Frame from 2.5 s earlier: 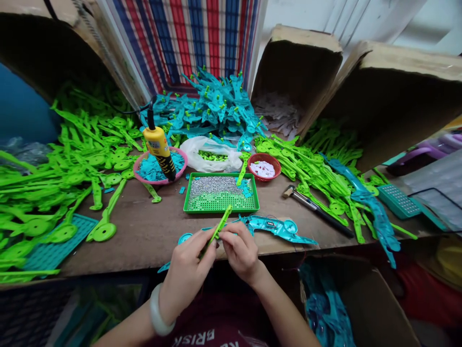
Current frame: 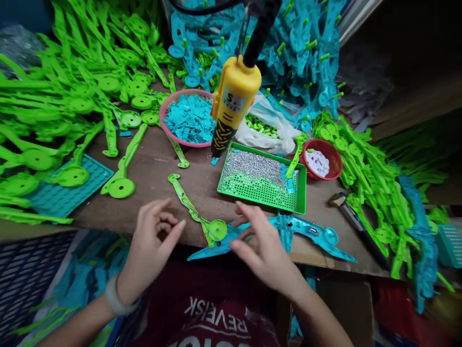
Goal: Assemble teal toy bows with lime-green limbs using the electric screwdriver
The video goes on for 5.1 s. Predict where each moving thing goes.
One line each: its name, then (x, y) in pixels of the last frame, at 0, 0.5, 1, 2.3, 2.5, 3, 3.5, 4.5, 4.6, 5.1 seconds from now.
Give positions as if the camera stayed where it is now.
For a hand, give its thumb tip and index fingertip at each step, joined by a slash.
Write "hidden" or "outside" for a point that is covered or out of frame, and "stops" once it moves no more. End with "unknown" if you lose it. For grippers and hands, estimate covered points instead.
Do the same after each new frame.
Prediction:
lime-green limb half, hollow base: (196, 214) (190, 207) (192, 208) (192, 209) (192, 207) (191, 205) (193, 207) (192, 213) stops
left hand: (184, 219)/(175, 199) (193, 228)/(204, 220) (203, 226)/(203, 228) (206, 222)/(202, 227) (205, 222)/(202, 227) (206, 222)/(202, 227) (206, 220)/(202, 229) (206, 225)/(196, 230) (207, 226)/(196, 230) (206, 231)/(212, 228)
right hand: (228, 239)/(231, 203) (208, 240)/(204, 232) (216, 228)/(214, 230) (218, 232)/(216, 239) (217, 227)/(218, 234) (215, 234)/(213, 229) (215, 239)/(211, 228) (219, 242)/(218, 240) (222, 243)/(220, 244) (227, 237)/(225, 240)

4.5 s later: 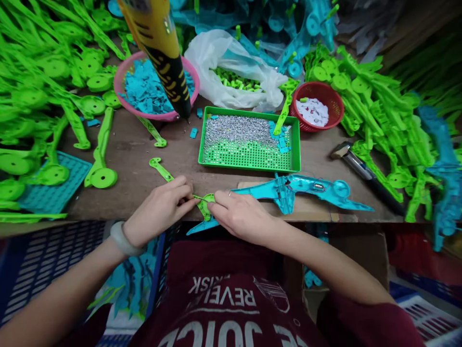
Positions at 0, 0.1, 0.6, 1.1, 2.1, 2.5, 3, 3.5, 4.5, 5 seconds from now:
teal toy bow body: (283, 191) (283, 191) (283, 191) (279, 188) (276, 198) (284, 190) (280, 198) (290, 197) (286, 194) (285, 195)
lime-green limb half, hollow base: (180, 188) (180, 187) (181, 186) (182, 180) (187, 177) (187, 176) (188, 179) (187, 179) (187, 183) (187, 184)
left hand: (198, 198)/(189, 204) (199, 198)/(189, 204) (198, 203)/(206, 201) (217, 205)/(208, 200) (220, 207)/(230, 194) (229, 209)/(233, 198) (236, 205)/(240, 193) (240, 206)/(245, 203) stops
right hand: (212, 212)/(213, 211) (216, 212)/(216, 214) (221, 206)/(220, 209) (230, 196)/(227, 195) (241, 191)/(236, 198) (242, 191)/(238, 194) (260, 192)/(256, 194) (260, 194)/(257, 196) (248, 193)/(248, 198) (253, 191)/(254, 198)

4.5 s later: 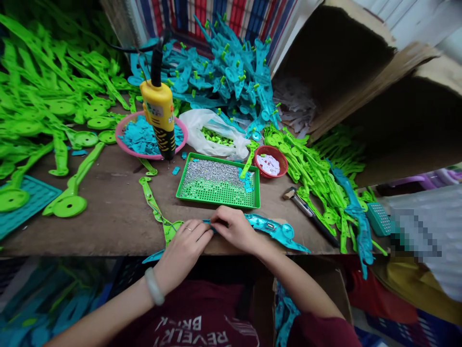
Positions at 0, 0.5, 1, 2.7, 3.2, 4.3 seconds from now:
teal toy bow body: (244, 224) (244, 225) (241, 224) (235, 216) stops
lime-green limb half, hollow base: (157, 212) (157, 213) (155, 212) (157, 207) (153, 196) (155, 204)
left hand: (206, 238)/(213, 235) (205, 238)/(213, 233) (206, 239)/(214, 229) (208, 232)/(213, 228) (191, 227)/(190, 204) unknown
right hand: (213, 223)/(212, 227) (218, 221)/(219, 227) (223, 224)/(218, 227) unknown

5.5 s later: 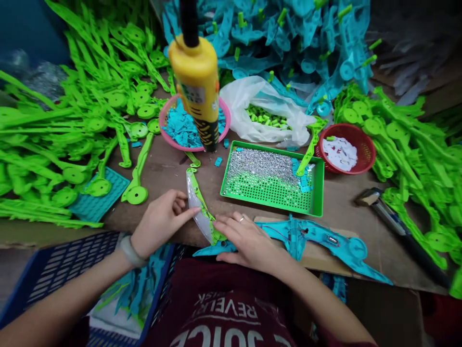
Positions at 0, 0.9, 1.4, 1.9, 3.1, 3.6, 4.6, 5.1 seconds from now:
lime-green limb half, hollow base: (204, 209) (214, 200) (214, 200) (214, 200) (203, 207) (194, 217) stops
translucent white plastic blade: (199, 210) (214, 203) (214, 203) (208, 193) (210, 203) (207, 200) (221, 205) (222, 212)
lime-green limb half, smooth cover: hidden hidden (124, 165) (216, 206) (271, 169) (265, 170) (220, 199) (218, 199)
left hand: (198, 207)/(191, 198) (161, 112)/(158, 108) (140, 168)/(142, 180) (187, 230)/(194, 218) (203, 216)/(200, 197) (205, 251)/(198, 218) (185, 215)/(178, 192) (199, 205)/(199, 186)

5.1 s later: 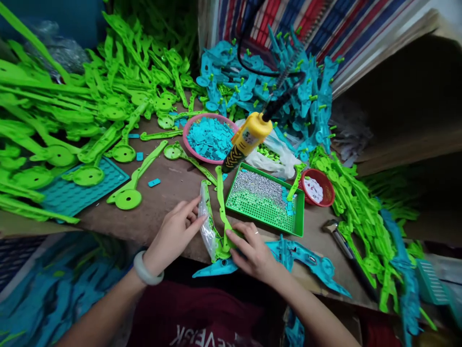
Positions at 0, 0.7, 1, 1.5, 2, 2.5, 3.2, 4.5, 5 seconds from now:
lime-green limb half, hollow base: (210, 218) (210, 218) (210, 218) hidden hidden hidden hidden (191, 231) (189, 235)
translucent white plastic blade: (206, 227) (204, 225) (205, 224) (205, 226) (206, 222) (201, 213) (201, 220) (176, 249) (170, 251)
lime-green limb half, smooth cover: (222, 211) (211, 232) (213, 225) (209, 217) (211, 215) (209, 217) (209, 225) (185, 243) (180, 247)
left hand: (204, 214)/(203, 196) (203, 213)/(203, 194) (202, 212)/(203, 194) (199, 209)/(203, 195) (200, 207)/(201, 194) (200, 251)/(214, 239) (213, 278)/(221, 253) (211, 277)/(210, 260) (215, 268)/(209, 272)
right hand: (233, 248)/(225, 231) (225, 284)/(219, 271) (229, 266)/(218, 250) (224, 254)/(212, 242) (225, 253)/(210, 240) (223, 256)/(210, 238) (221, 277)/(215, 258) (228, 274)/(225, 262) (215, 270)/(213, 248)

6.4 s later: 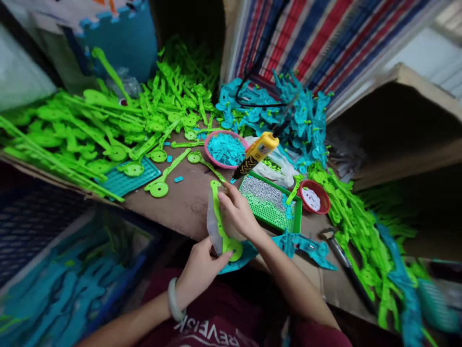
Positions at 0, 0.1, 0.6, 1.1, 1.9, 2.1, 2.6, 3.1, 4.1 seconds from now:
teal toy bow body: (287, 243) (280, 246) (282, 267) (297, 259) (289, 248) (294, 248) (293, 242) (293, 254) (284, 236)
translucent white plastic blade: (213, 222) (211, 221) (231, 232) (229, 234) (224, 231) (222, 233) (226, 232) (215, 224) (222, 222)
lime-green limb half, smooth cover: (220, 222) (218, 221) (233, 226) (232, 228) (228, 227) (228, 229) (230, 227) (220, 218) (229, 223)
yellow electric screwdriver: (256, 154) (256, 154) (256, 154) (256, 154) (256, 154) (256, 154) (256, 154) (256, 154) (283, 183)
left hand: (231, 250)/(227, 245) (230, 251)/(227, 248) (249, 294)/(258, 251) (247, 296)/(252, 254) (239, 291)/(242, 248) (236, 287)/(241, 250) (238, 291)/(243, 250) (215, 278)/(206, 288) (245, 263)/(254, 245)
right hand: (215, 196)/(215, 187) (217, 218)/(216, 215) (235, 220)/(240, 240) (233, 224)/(246, 242) (226, 220)/(239, 236) (223, 222)/(236, 237) (226, 221)/(240, 234) (219, 226)/(224, 229) (263, 184)/(272, 179)

